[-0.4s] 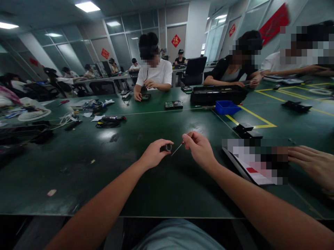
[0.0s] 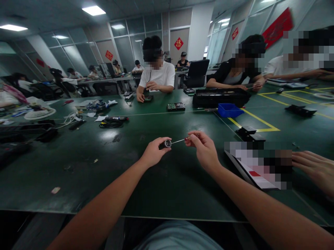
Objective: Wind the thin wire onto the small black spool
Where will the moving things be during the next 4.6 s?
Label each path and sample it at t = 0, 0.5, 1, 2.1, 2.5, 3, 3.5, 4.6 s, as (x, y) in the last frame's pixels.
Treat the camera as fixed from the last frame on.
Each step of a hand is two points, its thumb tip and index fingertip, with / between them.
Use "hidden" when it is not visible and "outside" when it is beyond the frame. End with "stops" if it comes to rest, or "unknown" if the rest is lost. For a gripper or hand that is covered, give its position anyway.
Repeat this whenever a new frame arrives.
thin red-handled screwdriver: (182, 140) (181, 140) (182, 143) (184, 141) (184, 140) (183, 141) (182, 144) (189, 135)
small black cylindrical spool: (166, 144) (165, 144) (167, 146) (167, 144) (167, 146) (168, 147) (167, 147) (173, 149)
left hand: (169, 149)/(172, 140) (169, 148)/(171, 138) (169, 150)/(172, 142) (170, 147)/(173, 140) (171, 149)/(173, 143) (170, 151)/(173, 144) (169, 151)/(171, 144) (175, 152)/(175, 147)
right hand: (190, 135)/(187, 134) (188, 136)/(185, 137) (184, 142)/(183, 140) (193, 130)/(189, 137) (192, 132)/(188, 136) (190, 134)/(186, 138) (188, 136)/(186, 140) (200, 130)/(195, 132)

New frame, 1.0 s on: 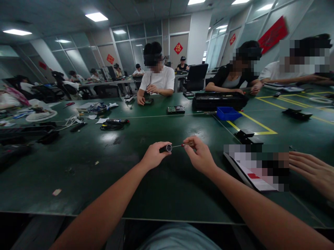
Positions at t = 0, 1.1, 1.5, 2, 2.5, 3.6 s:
thin red-handled screwdriver: (182, 145) (184, 143) (184, 143) (183, 144) (182, 146) (189, 138)
small black cylindrical spool: (167, 148) (167, 146) (168, 148) (168, 149) (167, 150) (173, 151)
right hand: (184, 144)/(183, 143) (193, 133)/(189, 139) (192, 135)/(188, 139) (189, 136)/(186, 141) (187, 138)/(186, 143) (200, 133)/(194, 135)

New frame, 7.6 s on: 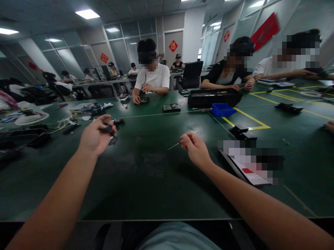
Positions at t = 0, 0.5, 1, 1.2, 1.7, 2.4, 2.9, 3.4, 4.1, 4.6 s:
small black cylindrical spool: (108, 129) (160, 143) (162, 146) stops
left hand: (109, 126)/(109, 118) (163, 142)/(167, 136) (164, 150)/(169, 143) stops
right hand: (183, 135)/(181, 141) (182, 135)/(180, 141) (183, 136)/(180, 139) (182, 136)/(179, 137) (183, 134)/(181, 137) (177, 141)/(181, 145) (180, 137)/(176, 142) (180, 138)/(177, 138) (182, 135)/(181, 137) (187, 132)/(185, 136)

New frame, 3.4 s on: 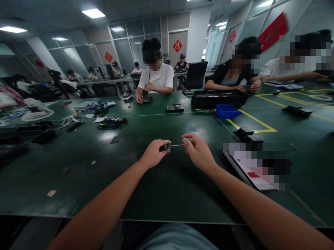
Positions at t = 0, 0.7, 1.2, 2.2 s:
small black cylindrical spool: (166, 147) (166, 145) (167, 147) (160, 140)
left hand: (168, 151)/(171, 143) (170, 150)/(172, 141) (168, 151)/(171, 143) (164, 142)/(164, 135)
right hand: (183, 139)/(181, 139) (186, 135)/(184, 138) (191, 133)/(189, 137) (188, 136)/(186, 139)

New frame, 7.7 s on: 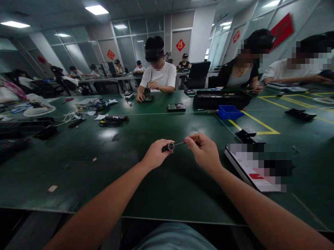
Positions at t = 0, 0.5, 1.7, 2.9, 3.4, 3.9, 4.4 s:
right hand: (186, 139)/(187, 142) (188, 137)/(184, 142) (191, 133)/(188, 137) (185, 141)/(181, 138) (192, 133)/(188, 137) (194, 134)/(190, 137) (188, 138)/(186, 141)

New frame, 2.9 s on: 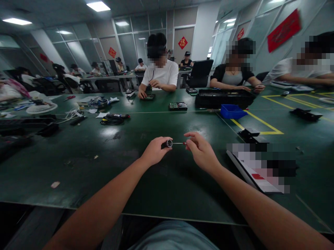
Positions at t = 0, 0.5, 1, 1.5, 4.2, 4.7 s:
right hand: (187, 140)/(183, 137) (194, 132)/(190, 135) (195, 132)/(192, 136) (190, 137)/(188, 140) stops

